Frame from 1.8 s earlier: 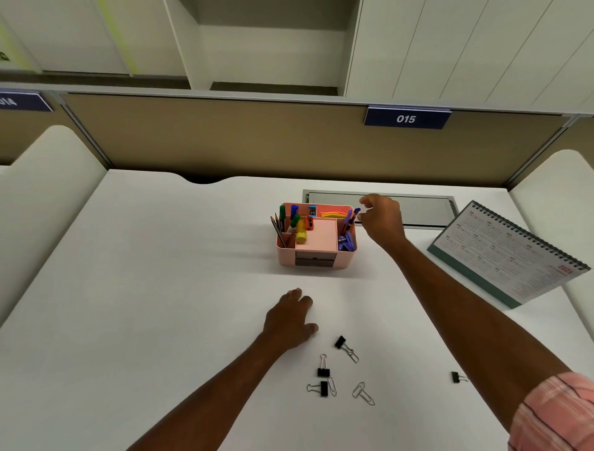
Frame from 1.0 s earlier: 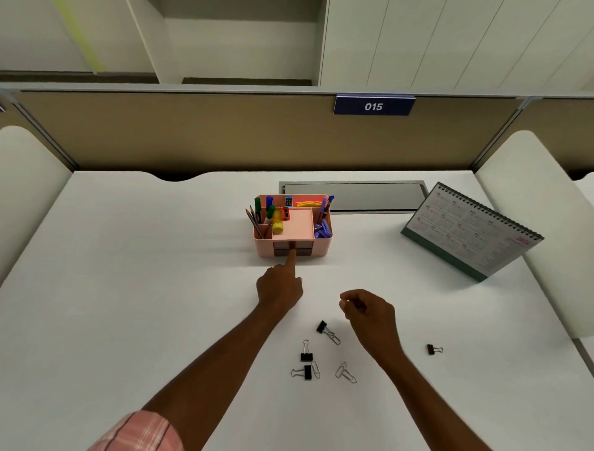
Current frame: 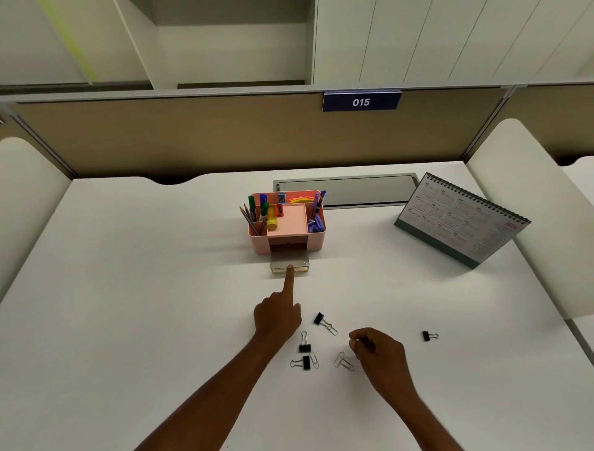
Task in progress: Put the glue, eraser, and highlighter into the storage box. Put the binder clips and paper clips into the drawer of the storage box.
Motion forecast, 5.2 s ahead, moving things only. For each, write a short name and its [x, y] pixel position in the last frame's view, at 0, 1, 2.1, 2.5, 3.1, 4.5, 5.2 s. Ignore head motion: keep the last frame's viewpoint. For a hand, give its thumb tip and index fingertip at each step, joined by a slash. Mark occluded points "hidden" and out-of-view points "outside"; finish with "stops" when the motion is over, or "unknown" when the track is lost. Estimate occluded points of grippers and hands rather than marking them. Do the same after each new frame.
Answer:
black binder clip: [320, 320] [321, 319] [292, 253] [295, 258] hidden hidden hidden
black binder clip: [428, 336] [428, 336] [428, 336] [428, 336] [428, 336] [293, 260] [292, 263]
black binder clip: [304, 347] [304, 347] [304, 347] [304, 347] [304, 347] [298, 347] [291, 342]
left hand: [298, 301]/[287, 264] [317, 321]/[323, 308] [293, 254]/[288, 246] [293, 258]/[292, 253] [293, 253]/[290, 248] [304, 343]/[292, 342] [298, 340]/[288, 337]
right hand: [353, 344]/[350, 341] [370, 364]/[365, 360] [423, 348]/[418, 339] [442, 344]/[437, 334] [437, 347]/[424, 331] [295, 258]/[299, 254] [302, 268]/[302, 265]

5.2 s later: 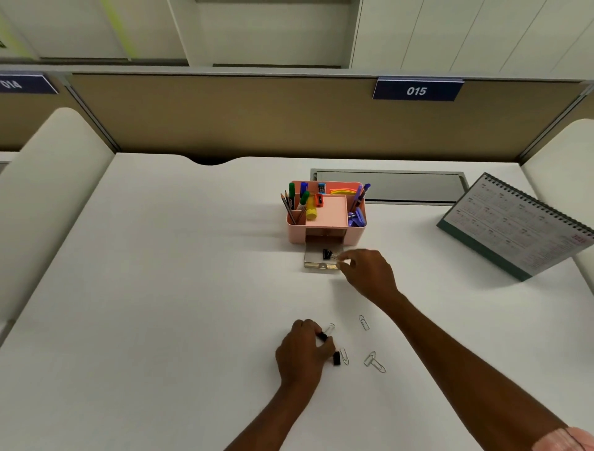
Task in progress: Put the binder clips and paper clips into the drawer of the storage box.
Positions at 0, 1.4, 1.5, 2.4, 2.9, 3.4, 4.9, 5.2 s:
lower clear plastic drawer: [323, 258] [323, 258] [323, 258] [323, 258] [323, 258] [323, 258] [326, 238] [326, 238]
black binder clip: [323, 336] hidden hidden [313, 258] [313, 258] [313, 258] hidden hidden
black binder clip: [336, 358] [336, 358] [336, 358] [343, 291] [335, 250] [336, 260] hidden hidden
left hand: [331, 335]/[320, 330] [321, 255]/[311, 248] [319, 255]/[310, 247] [312, 281]/[307, 285] [310, 278]/[299, 269] [300, 280]/[300, 272] [277, 227]/[306, 242] [287, 233]/[301, 244]
right hand: [340, 262]/[339, 259] [350, 363]/[343, 346] [354, 358]/[347, 340] [341, 295]/[346, 287] [336, 254]/[341, 247] [341, 256]/[347, 254] [334, 247]/[337, 239] [329, 249]/[330, 245]

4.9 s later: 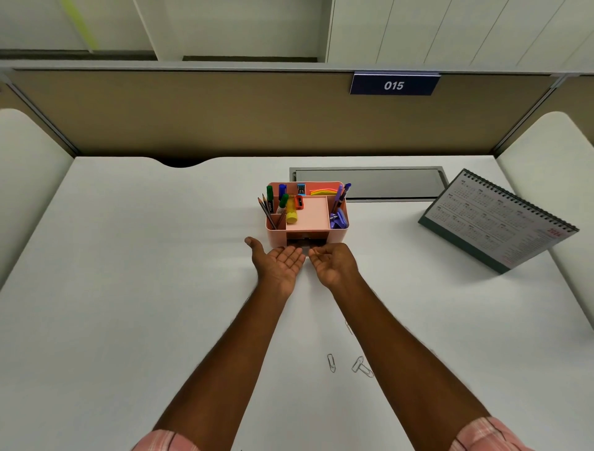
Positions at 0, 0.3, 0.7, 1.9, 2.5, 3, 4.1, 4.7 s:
upper clear plastic drawer: [307, 235] [307, 235] [307, 235] [308, 241] [308, 249] stops
left hand: [256, 234]/[287, 247] [266, 240]/[282, 249] [291, 263]/[285, 227] [287, 266]/[287, 228] [285, 269]/[286, 228] [281, 261]/[281, 220] [334, 368]/[326, 349] [336, 358]/[330, 349]
right hand: [316, 251]/[319, 242] [311, 253]/[312, 249] [299, 250]/[302, 245] [303, 242]/[298, 253] [305, 254]/[299, 266] [314, 262]/[311, 272] [366, 371]/[372, 365] [355, 366]/[366, 360]

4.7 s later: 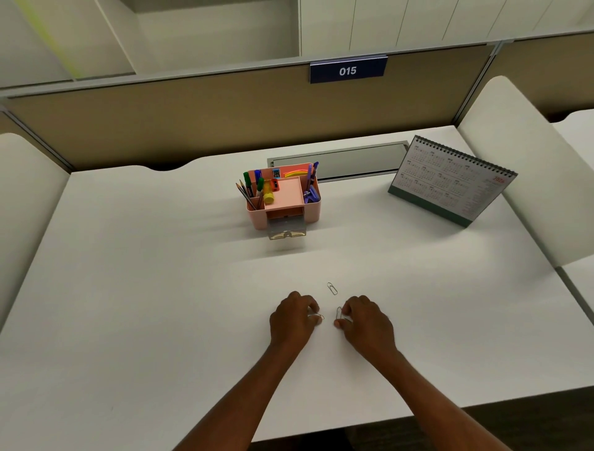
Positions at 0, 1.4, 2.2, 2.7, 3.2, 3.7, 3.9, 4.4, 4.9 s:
metal paper clip: [318, 316] hidden hidden [293, 230] hidden hidden hidden hidden hidden
metal paper clip: [339, 314] hidden hidden hidden [310, 237] [291, 220] hidden hidden hidden
left hand: [319, 313]/[314, 307] [303, 315]/[309, 317] [274, 221]/[269, 223] [278, 219]/[267, 213] [308, 269]/[310, 263] [324, 283]/[320, 279] [323, 284]/[318, 283] [322, 282]/[319, 281] [329, 288]/[335, 282]
right hand: [337, 319]/[346, 312] [352, 326]/[343, 328] [353, 334]/[339, 327] [355, 331]/[342, 321] [316, 236]/[312, 237] [297, 223]/[293, 219] [294, 225]/[292, 220] [297, 218]/[296, 213] [354, 297]/[349, 293]

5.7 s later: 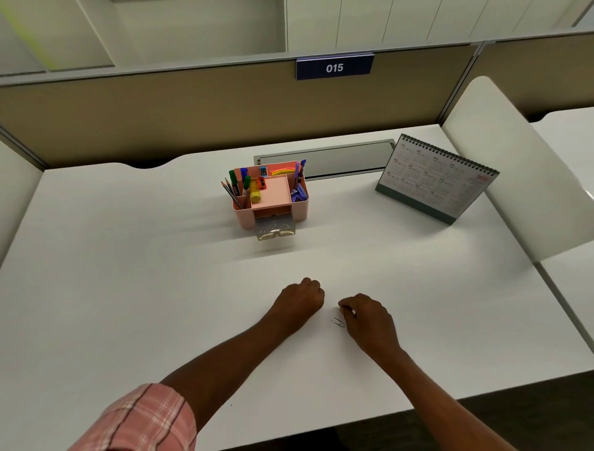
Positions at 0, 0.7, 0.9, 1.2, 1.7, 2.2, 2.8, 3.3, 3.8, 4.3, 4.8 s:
metal paper clip: [316, 280] [309, 272] [280, 233] hidden hidden hidden hidden hidden hidden hidden hidden
metal paper clip: [338, 323] [334, 322] hidden hidden hidden hidden [279, 217] hidden hidden hidden hidden
left hand: [289, 318]/[301, 315] [307, 270]/[306, 271] [282, 230]/[281, 230] [269, 218]/[263, 222] [268, 217]/[257, 213] [255, 214]/[255, 218] [245, 236]/[247, 232] [245, 242]/[249, 237] [236, 231]/[259, 237] [230, 219]/[256, 226] [236, 213]/[258, 215]
right hand: [347, 309]/[340, 304] [343, 338]/[346, 337] [363, 357]/[350, 349] [359, 357]/[342, 351] [354, 344]/[345, 339] [337, 300]/[343, 302] [283, 211]/[286, 213] [284, 210]/[287, 209] [293, 236]/[287, 236] [289, 225]/[284, 225] [293, 222]/[292, 218]

